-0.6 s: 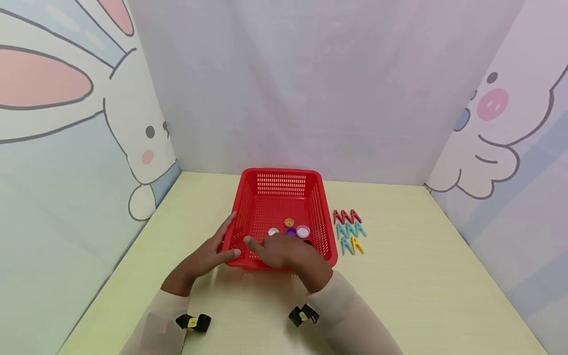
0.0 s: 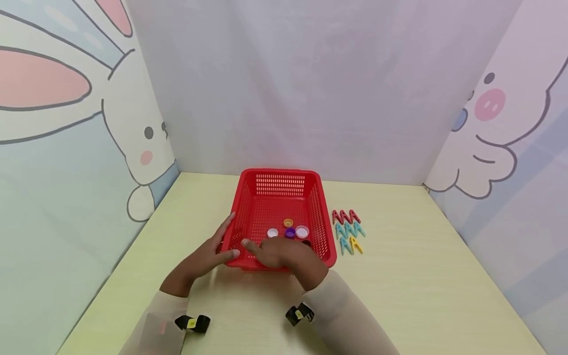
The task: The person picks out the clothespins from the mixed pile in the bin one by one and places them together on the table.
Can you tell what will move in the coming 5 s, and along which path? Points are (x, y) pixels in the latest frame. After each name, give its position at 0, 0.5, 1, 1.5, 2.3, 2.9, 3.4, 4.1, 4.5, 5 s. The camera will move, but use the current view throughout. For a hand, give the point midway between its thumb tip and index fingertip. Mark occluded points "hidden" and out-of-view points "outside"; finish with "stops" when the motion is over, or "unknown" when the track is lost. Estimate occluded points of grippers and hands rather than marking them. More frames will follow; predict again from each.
yellow clothespin: hidden hidden hidden hidden hidden (274, 230) (291, 219) (330, 213) (354, 216) (365, 223)
right hand: (251, 255) (251, 257) (251, 256) (253, 257) (261, 251) (269, 247) (290, 236) (330, 225) (355, 224) (365, 229)

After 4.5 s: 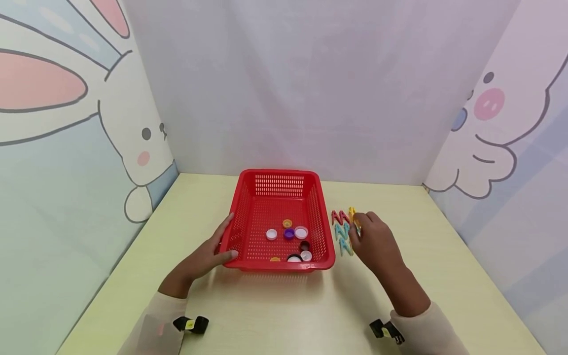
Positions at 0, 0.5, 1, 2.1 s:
yellow clothespin: (353, 217) (364, 224) (366, 233) hidden
right hand: (354, 225) (364, 230) (366, 240) unknown

